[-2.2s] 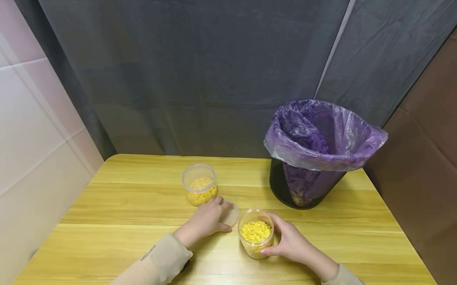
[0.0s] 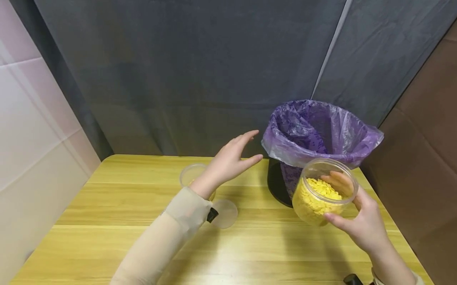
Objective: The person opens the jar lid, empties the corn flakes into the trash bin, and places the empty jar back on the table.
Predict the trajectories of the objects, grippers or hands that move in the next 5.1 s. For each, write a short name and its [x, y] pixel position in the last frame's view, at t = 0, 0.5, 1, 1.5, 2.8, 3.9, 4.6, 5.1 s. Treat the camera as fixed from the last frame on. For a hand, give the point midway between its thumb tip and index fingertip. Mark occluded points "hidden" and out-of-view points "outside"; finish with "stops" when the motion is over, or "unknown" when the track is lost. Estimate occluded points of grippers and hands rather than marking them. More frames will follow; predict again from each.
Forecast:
clear plastic jar: [324, 192] [340, 185] [345, 178] [352, 174] [373, 139] [379, 112] [376, 104] [375, 102]
left hand: [250, 143] [265, 134] [276, 141] [278, 144] stops
right hand: [316, 192] [332, 185] [337, 179] [343, 176] [364, 139] [369, 116] [368, 110] [369, 104]

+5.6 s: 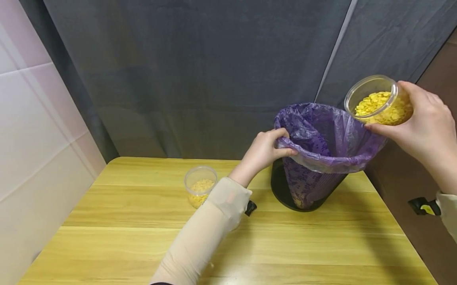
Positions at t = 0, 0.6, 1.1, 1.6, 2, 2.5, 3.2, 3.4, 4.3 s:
clear plastic jar: [378, 103] [377, 103] [374, 105] [372, 106] [370, 107] [369, 108] [370, 107] stops
right hand: [375, 105] [374, 105] [369, 108] [367, 110] stops

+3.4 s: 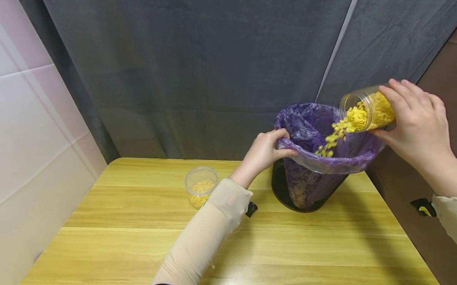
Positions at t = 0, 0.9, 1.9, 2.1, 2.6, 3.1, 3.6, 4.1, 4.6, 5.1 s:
clear plastic jar: [371, 108] [372, 106] [375, 101] [375, 101] [375, 100] [375, 99] [374, 99] [374, 98] [372, 100] [372, 103]
right hand: [366, 114] [368, 113] [371, 109] [372, 109] [372, 109] [370, 108] [369, 107] [368, 105] [364, 108] [359, 106]

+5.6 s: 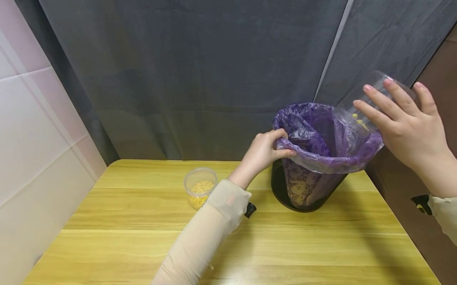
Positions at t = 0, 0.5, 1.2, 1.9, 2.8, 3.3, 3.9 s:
clear plastic jar: [369, 105] [368, 107] [371, 105] [367, 112] [363, 119] [365, 120] [356, 116]
right hand: [357, 108] [354, 111] [357, 110] [355, 119] [353, 125] [356, 124] [346, 126]

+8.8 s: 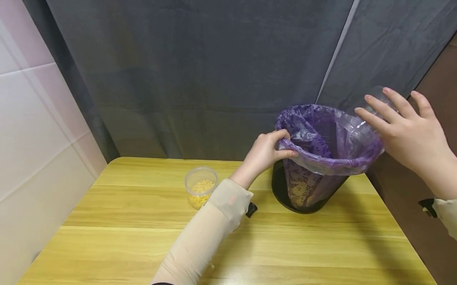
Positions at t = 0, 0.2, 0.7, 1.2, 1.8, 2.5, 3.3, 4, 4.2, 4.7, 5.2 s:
clear plastic jar: [373, 117] [374, 117] [379, 120] [387, 123] [399, 128] [410, 145] [394, 170] [377, 187] [375, 191] [372, 199] [369, 204]
right hand: [361, 120] [364, 122] [373, 126] [384, 123] [393, 129] [397, 148] [383, 174] [370, 190] [369, 194] [366, 202] [364, 207]

